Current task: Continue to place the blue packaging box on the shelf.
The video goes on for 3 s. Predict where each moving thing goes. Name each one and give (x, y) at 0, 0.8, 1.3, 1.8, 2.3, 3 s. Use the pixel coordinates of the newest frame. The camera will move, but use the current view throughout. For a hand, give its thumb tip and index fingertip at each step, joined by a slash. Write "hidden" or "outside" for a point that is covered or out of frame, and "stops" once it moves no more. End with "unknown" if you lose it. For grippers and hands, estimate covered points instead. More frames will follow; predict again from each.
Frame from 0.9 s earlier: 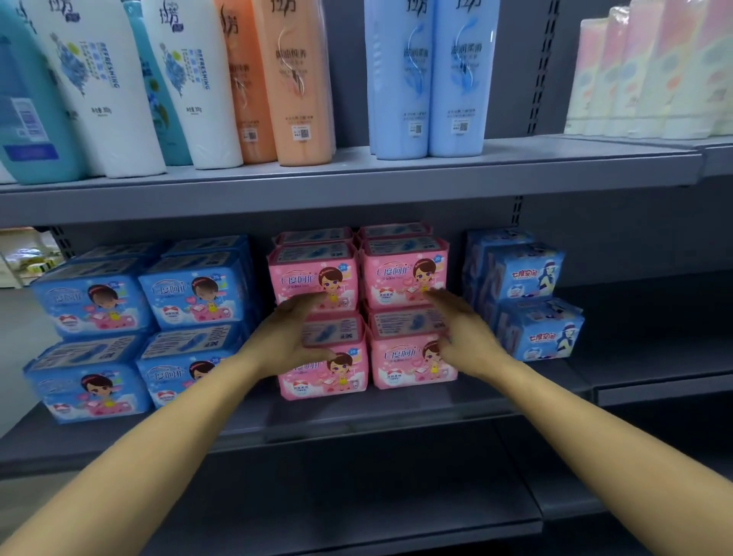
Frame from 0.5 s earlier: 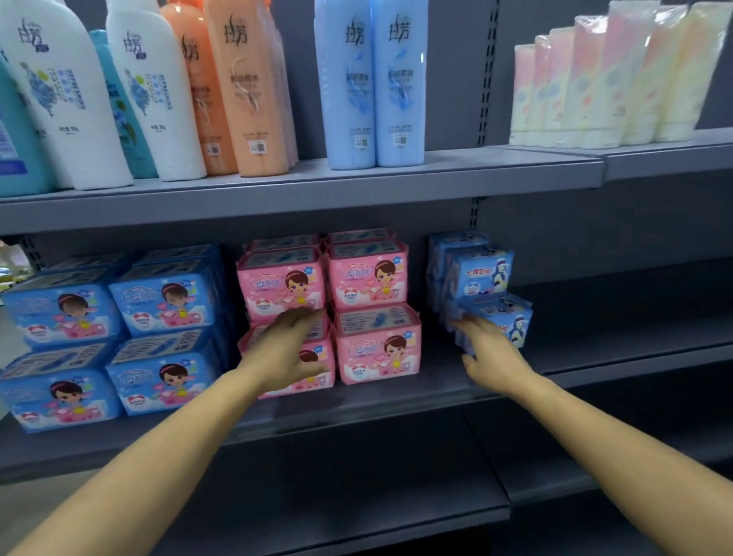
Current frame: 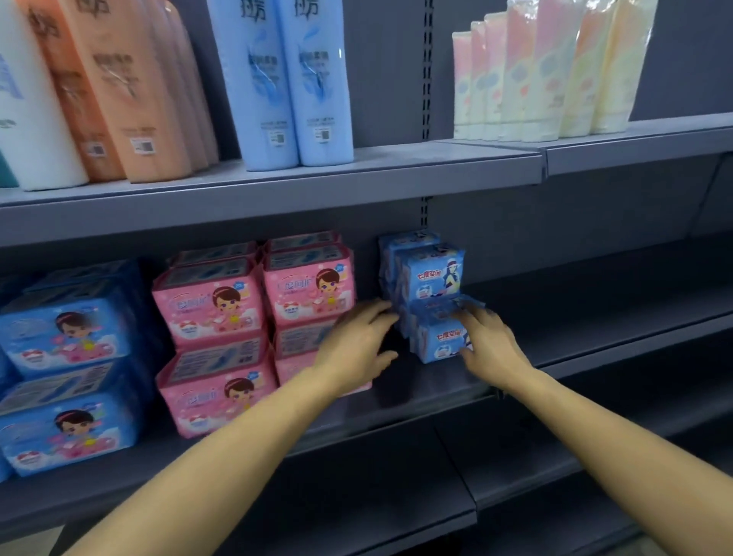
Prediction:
left hand: (394, 352)/(395, 311) (449, 331)/(443, 288) (453, 316)/(416, 277) (445, 330)/(415, 323) (446, 328)/(404, 307) (451, 334)/(442, 302)
right hand: (465, 346)/(451, 308) (454, 283)/(449, 246) (450, 269)/(459, 235) (461, 324)/(451, 296) (463, 322)/(442, 295) (463, 331)/(443, 293)

